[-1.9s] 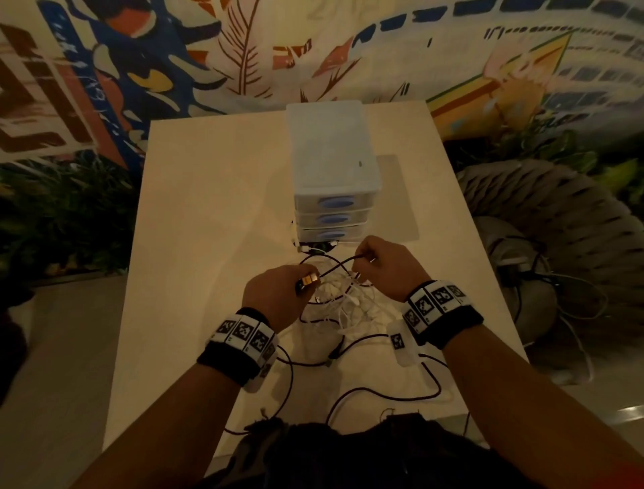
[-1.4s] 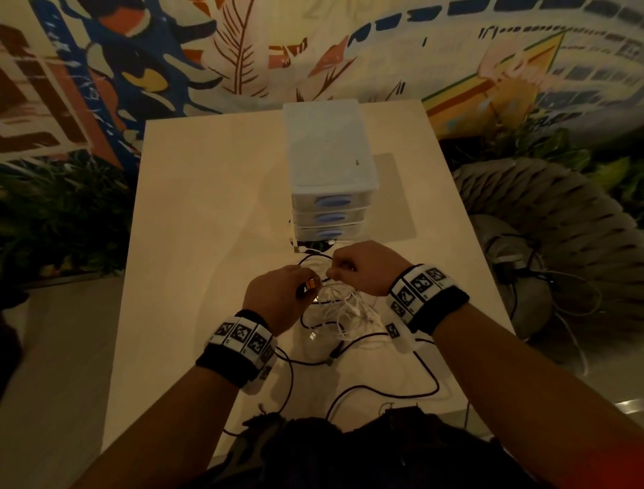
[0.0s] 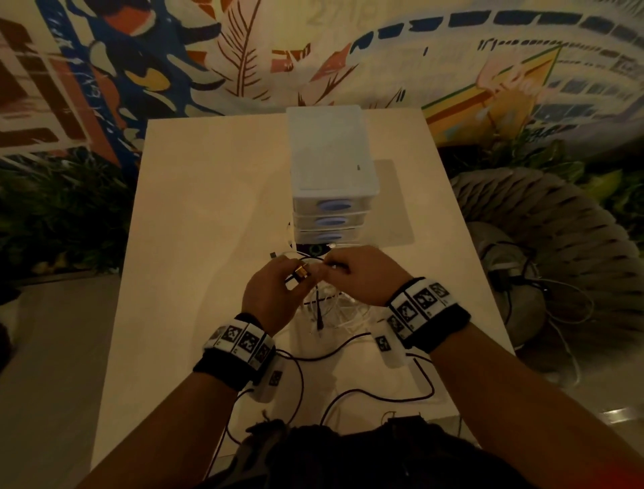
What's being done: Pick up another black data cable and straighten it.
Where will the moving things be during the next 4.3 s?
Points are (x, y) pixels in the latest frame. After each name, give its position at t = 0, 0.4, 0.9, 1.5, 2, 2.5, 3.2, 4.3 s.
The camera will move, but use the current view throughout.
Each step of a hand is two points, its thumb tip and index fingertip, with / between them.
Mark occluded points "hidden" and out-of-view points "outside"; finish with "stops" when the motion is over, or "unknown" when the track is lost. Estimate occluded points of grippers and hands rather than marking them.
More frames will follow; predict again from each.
black data cable with yellow plug: (357, 337) (361, 336) (372, 336) (367, 339) (365, 341) (367, 339) (347, 337) (341, 338)
black data cable with green plug: (317, 282) (323, 260) (372, 269) (360, 271) (330, 293) (324, 296) (366, 263) (306, 289)
tangle of white data cables: (339, 305) (339, 305) (339, 305) (339, 305) (333, 291) (335, 287) (309, 281) (309, 294)
left hand: (317, 273)/(313, 275) (317, 298)/(311, 287) (302, 290)/(302, 275) (293, 305)/(295, 301) (307, 306)/(306, 302) (311, 300)/(313, 298) (300, 290)/(301, 292) (292, 283)/(295, 282)
right hand: (314, 264)/(325, 279) (342, 221)/(341, 234) (427, 246)/(422, 254) (413, 271)/(421, 247) (351, 278)/(351, 278) (347, 280)/(344, 282) (310, 297)/(310, 292) (318, 287)/(324, 287)

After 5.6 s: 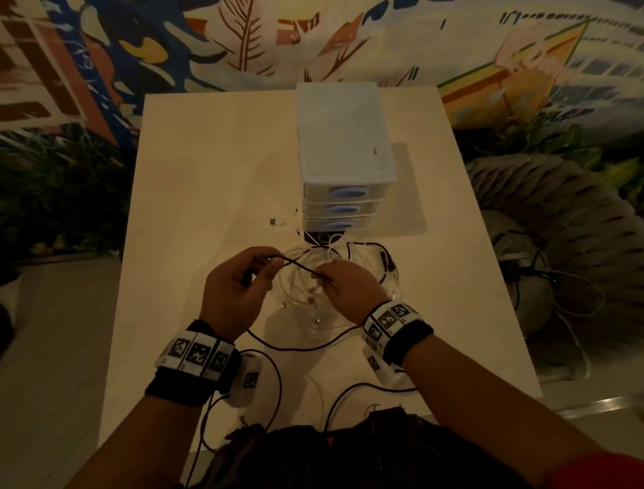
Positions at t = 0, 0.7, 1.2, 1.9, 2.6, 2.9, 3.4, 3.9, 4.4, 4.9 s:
black data cable with green plug: (300, 265) (290, 239) (311, 251) (282, 246) (287, 305) (286, 304) (285, 301) (286, 298) stops
tangle of white data cables: (316, 284) (326, 297) (334, 281) (344, 290) (341, 286) (342, 282) (332, 284) (327, 286) (337, 287) (340, 297)
left hand: (276, 260)/(280, 257) (314, 280)/(323, 258) (274, 239)/(276, 239) (332, 271)/(340, 245) (259, 240)/(263, 254) (242, 251)/(238, 275) (232, 257)/(213, 283) (239, 264)/(218, 290) (239, 263)/(218, 289) (245, 271)/(225, 295)
right hand: (321, 279)/(316, 275) (317, 278)/(318, 276) (333, 265)/(335, 264) (334, 267)/(334, 262) (346, 265)/(339, 264) (366, 224)/(358, 220) (345, 249)/(344, 248) (332, 260)/(341, 258) (346, 263)/(349, 264) (329, 253)/(338, 255)

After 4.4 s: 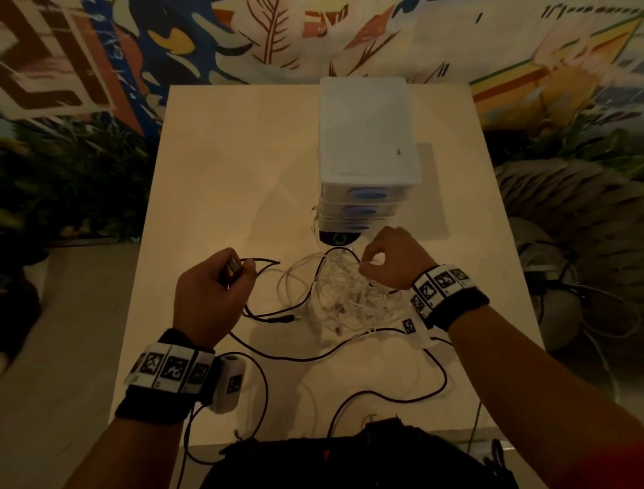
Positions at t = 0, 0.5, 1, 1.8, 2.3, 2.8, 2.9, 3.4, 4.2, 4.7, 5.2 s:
black data cable with yellow plug: (352, 339) (348, 346) (349, 342) (367, 341) (379, 333) (409, 340) (415, 340) (407, 332) (397, 322) (403, 324) (395, 338)
black data cable with green plug: (302, 300) (302, 299) (306, 294) (348, 285) (377, 271) (399, 191) (383, 179) (363, 214) (475, 116) (396, 189) (319, 278)
tangle of white data cables: (350, 294) (444, 325) stops
left hand: (251, 262)/(229, 287) (257, 270)/(235, 294) (239, 255)/(214, 284) (250, 274)/(231, 286) (275, 283)/(262, 254) (394, 231)/(387, 229) (391, 214)/(388, 218) (390, 220)/(381, 178) (355, 266)/(349, 255) (341, 193)/(337, 201) (361, 202)/(343, 147)
right hand: (361, 267)/(364, 267) (344, 255)/(353, 257) (361, 214)/(357, 222) (504, 124)/(491, 128) (569, 45)/(550, 69) (528, 104)/(505, 129) (538, 127)/(486, 151) (372, 227)/(357, 235) (513, 47)/(476, 104) (419, 174)/(392, 186) (342, 233)/(336, 248)

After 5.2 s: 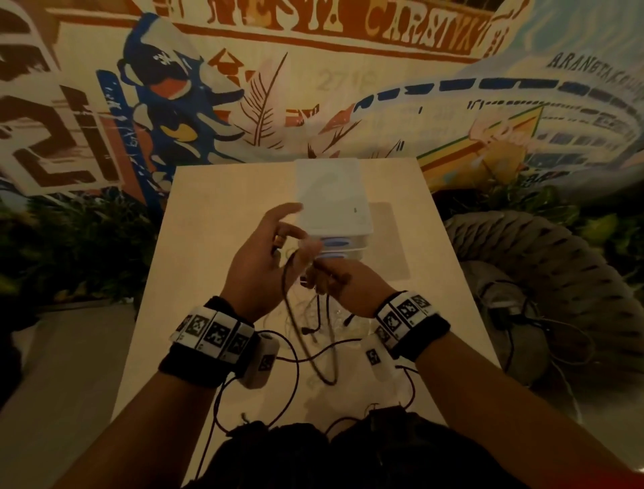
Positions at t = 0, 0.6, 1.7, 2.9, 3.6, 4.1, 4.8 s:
black data cable with yellow plug: (347, 341) (361, 345) (358, 344) (352, 345) (349, 345) (324, 362) (307, 381)
black data cable with green plug: (292, 302) (345, 336) (352, 301) (335, 316) (304, 361) (298, 362) (289, 386)
left hand: (316, 243)/(303, 209) (312, 298)/(305, 297) (312, 279)/(312, 284) (305, 274)/(304, 277) (255, 254)/(261, 250) (183, 235)/(192, 237) (294, 369)/(293, 341)
right hand: (310, 269)/(307, 283) (344, 256)/(345, 218) (328, 240)/(325, 238) (306, 285)/(307, 285) (367, 258)/(375, 271) (428, 352)/(440, 380) (296, 280)/(277, 284)

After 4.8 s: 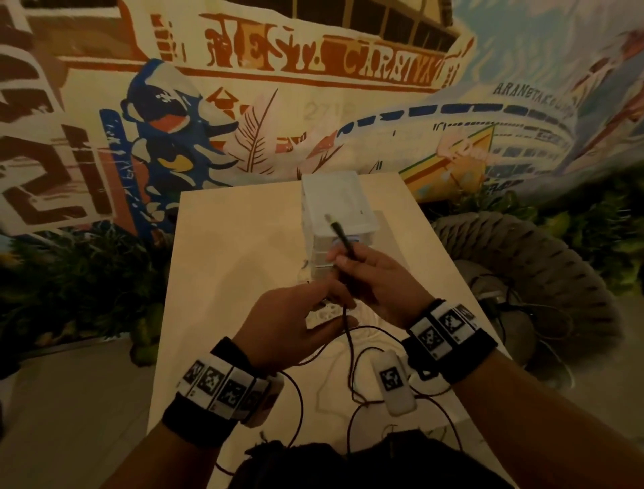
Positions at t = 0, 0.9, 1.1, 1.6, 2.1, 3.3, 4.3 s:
black data cable with yellow plug: (367, 328) (408, 354) (389, 370) (366, 322) (397, 277) (431, 281) (413, 360)
black data cable with green plug: (349, 338) (386, 347) (362, 342) (366, 324) (386, 299) (429, 286) (425, 354)
left hand: (355, 320)/(350, 298) (372, 245)/(385, 246) (364, 224)/(377, 246) (260, 194)/(260, 211) (331, 212)/(342, 240) (361, 242)/(340, 263) (355, 193)/(366, 224)
right hand: (341, 255)/(326, 259) (374, 273)/(359, 267) (348, 302)/(335, 314) (429, 336)/(442, 352) (417, 297)/(430, 316) (499, 319)/(502, 342) (404, 319)/(395, 340)

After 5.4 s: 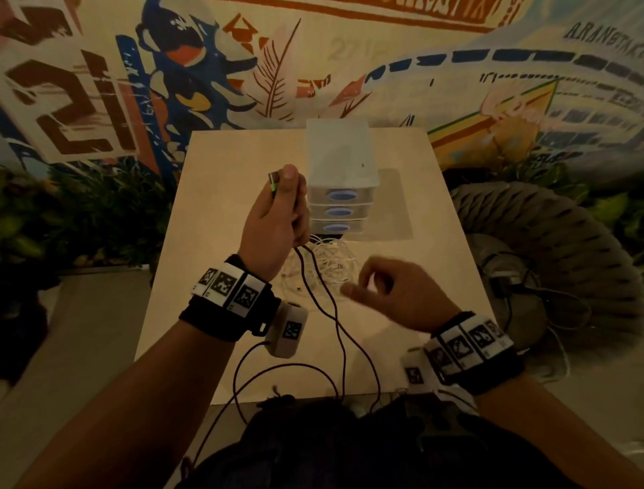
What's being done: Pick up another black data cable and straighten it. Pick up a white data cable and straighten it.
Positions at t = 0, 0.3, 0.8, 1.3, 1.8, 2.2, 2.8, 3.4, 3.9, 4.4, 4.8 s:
black data cable with yellow plug: (337, 323) (346, 308) (317, 290) (350, 328) (292, 312) (298, 318) (326, 317) (331, 332) (333, 331) (328, 332) (322, 333)
black data cable with green plug: (337, 328) (350, 318) (319, 293) (346, 331) (292, 315) (292, 326) (306, 323) (306, 344) (307, 344) (301, 343) (295, 341)
tangle of white data cables: (324, 267) (324, 267) (324, 267) (324, 267) (324, 267) (324, 267) (324, 267) (324, 267) (324, 267) (297, 249) (306, 278)
left hand: (289, 169)/(303, 196) (311, 175)/(321, 200) (243, 170)/(239, 163) (339, 242)/(335, 279) (211, 195)/(218, 231) (217, 215)/(219, 244) (264, 232)/(271, 255) (309, 274)/(308, 297) (279, 253)/(289, 263) (269, 251)/(282, 261) (256, 256)/(270, 267)
right hand: (343, 290)/(360, 290) (316, 258)/(316, 271) (388, 353)/(408, 374) (333, 343)/(333, 284) (339, 347)/(356, 368) (345, 367)/(352, 349) (376, 263)/(382, 260) (359, 283)/(369, 272) (377, 279)/(382, 279) (289, 240)/(289, 231) (303, 275)/(304, 265)

